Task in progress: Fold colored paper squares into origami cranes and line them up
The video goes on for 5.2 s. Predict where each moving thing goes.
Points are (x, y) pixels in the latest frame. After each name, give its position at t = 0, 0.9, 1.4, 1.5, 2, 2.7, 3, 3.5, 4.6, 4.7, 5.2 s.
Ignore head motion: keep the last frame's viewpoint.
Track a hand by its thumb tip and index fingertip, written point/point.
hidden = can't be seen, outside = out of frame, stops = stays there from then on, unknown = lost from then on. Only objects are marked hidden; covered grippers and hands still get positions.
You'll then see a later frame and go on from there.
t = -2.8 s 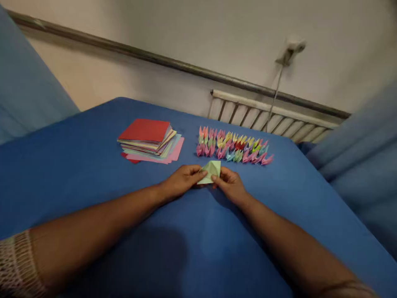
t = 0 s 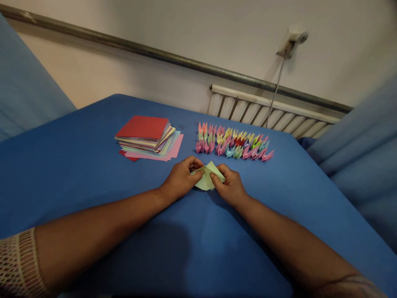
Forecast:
light green folded origami paper: (208, 176) (209, 177) (212, 174) (212, 174) (209, 170) (206, 172) (205, 169) (201, 194) (200, 186) stops
left hand: (203, 172)/(203, 168) (206, 166)/(204, 168) (210, 184)/(210, 173) (209, 180)/(208, 174) (205, 171)/(203, 158) (204, 165)/(200, 156) (207, 166)/(205, 164) (213, 188)/(210, 186) (204, 183)/(211, 177) (206, 184)/(210, 182) (209, 183)/(205, 183)
right hand: (212, 174)/(213, 177) (213, 178)/(212, 176) (217, 169)/(216, 171) (217, 170)/(215, 171) (212, 175)/(215, 160) (211, 174)/(215, 175) (206, 178)/(206, 172) (211, 174)/(214, 174) (214, 174)/(217, 177) (217, 174)/(217, 175) (224, 187)/(212, 181)

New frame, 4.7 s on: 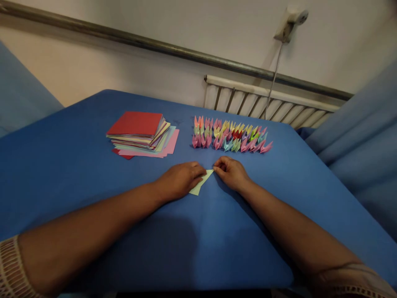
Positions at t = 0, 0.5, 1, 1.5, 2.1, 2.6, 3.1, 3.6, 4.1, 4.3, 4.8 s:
light green folded origami paper: (200, 181) (200, 182) (199, 182) (200, 182) (200, 182) (200, 181) (199, 182) (200, 181) (203, 176) (202, 173) (199, 159)
left hand: (203, 179)/(207, 177) (206, 178)/(202, 178) (204, 176)/(201, 178) (204, 176)/(201, 178) (204, 176)/(202, 177) (204, 176)/(201, 177) (202, 175)/(202, 177) (201, 179)/(205, 181) (193, 188)/(204, 185) (194, 179)/(199, 179) (203, 161)/(199, 156)
right hand: (214, 168)/(215, 169) (222, 182)/(210, 176) (220, 181)/(209, 175) (220, 181)/(209, 174) (221, 184)/(207, 175) (220, 181)/(213, 172) (220, 181)/(213, 170) (214, 184)/(212, 167) (215, 181)/(213, 165) (216, 181)/(213, 165) (197, 174)/(201, 171)

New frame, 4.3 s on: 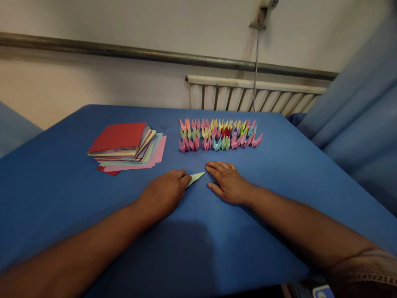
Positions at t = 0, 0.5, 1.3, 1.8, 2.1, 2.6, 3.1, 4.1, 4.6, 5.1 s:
light green folded origami paper: (193, 179) (186, 165) (195, 162) (198, 168) (196, 169) (199, 168) (198, 168) (198, 168) (197, 173) (195, 177)
left hand: (185, 187)/(191, 185) (188, 167)/(186, 163) (186, 163)/(179, 149) (194, 185)/(203, 175) (195, 180)/(202, 173) (194, 176)/(194, 179) (193, 174)/(191, 178) (195, 184)/(204, 180) (196, 184)/(200, 180) (200, 197)/(201, 186)
right hand: (208, 184)/(204, 168) (186, 182)/(191, 177) (200, 163)/(205, 159) (203, 169)/(203, 160) (208, 178)/(201, 170) (207, 175)/(208, 175) (204, 172)/(209, 174) (206, 169)/(198, 161) (204, 173)/(197, 171) (208, 178)/(197, 176)

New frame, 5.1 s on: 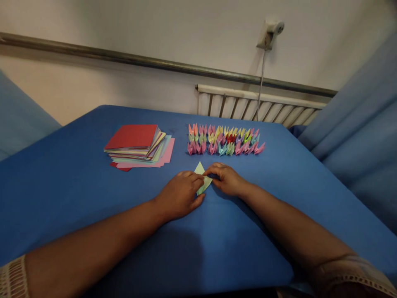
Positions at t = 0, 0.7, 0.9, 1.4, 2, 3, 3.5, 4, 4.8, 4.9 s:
left hand: (205, 196)/(206, 187) (198, 186)/(200, 181) (197, 181)/(197, 181) (196, 182)/(200, 183) (195, 179)/(196, 179) (199, 185)/(202, 182) (201, 186)/(198, 187) (197, 176)/(194, 178) (196, 186)/(202, 181) (198, 186)/(203, 180)
right hand: (213, 180)/(203, 177) (207, 184)/(207, 183) (208, 180)/(208, 182) (210, 181)/(203, 171) (208, 187)/(204, 184) (207, 187)/(204, 181) (204, 187)/(203, 180) (205, 177)/(208, 179) (208, 183)/(202, 181) (208, 182)/(202, 180)

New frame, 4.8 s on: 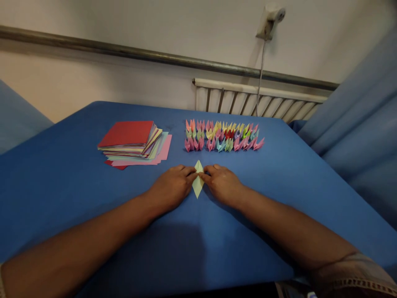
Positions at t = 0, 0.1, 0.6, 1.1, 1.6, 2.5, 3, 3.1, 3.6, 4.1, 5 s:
light green folded origami paper: (198, 180) (198, 179) (198, 179) (198, 181) (198, 179) (199, 173) (201, 176) (203, 178) (200, 167) (194, 163) (197, 167)
left hand: (193, 183)/(199, 178) (195, 184)/(200, 177) (195, 179)/(198, 177) (195, 182)/(205, 173) (193, 173)/(195, 168) (198, 173)/(194, 161) (201, 178)/(200, 173) (201, 178)/(198, 179) (204, 176)/(200, 170) (200, 170)/(197, 162) (195, 163)/(195, 164)
right hand: (206, 180)/(200, 178) (205, 180)/(199, 177) (206, 180)/(200, 179) (201, 183)/(200, 185) (205, 180)/(205, 181) (200, 176)/(203, 169) (202, 179)/(204, 180) (202, 177)/(204, 175) (198, 176)/(201, 176) (199, 170)/(204, 170) (206, 162)/(206, 173)

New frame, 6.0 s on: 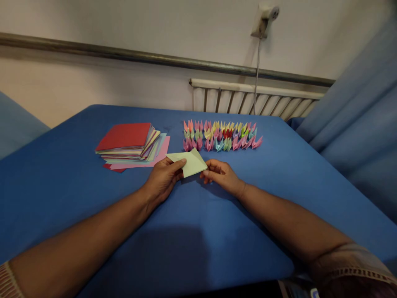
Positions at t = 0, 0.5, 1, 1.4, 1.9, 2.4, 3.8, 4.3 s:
light green folded origami paper: (190, 163) (191, 163) (195, 168) (198, 172) (200, 176) (200, 179) (199, 169) (196, 175)
left hand: (188, 160)/(189, 156) (189, 160)/(189, 156) (195, 166)/(192, 165) (198, 169)/(196, 170) (201, 173)/(200, 171) (199, 170)/(200, 173) (196, 164)/(199, 168) (201, 172)/(199, 174)
right hand: (202, 173)/(202, 172) (202, 174)/(201, 173) (200, 176)/(201, 165) (202, 173)/(204, 161) (200, 171)/(205, 173) (205, 164)/(206, 174) (202, 165)/(207, 171) (196, 177)/(200, 183)

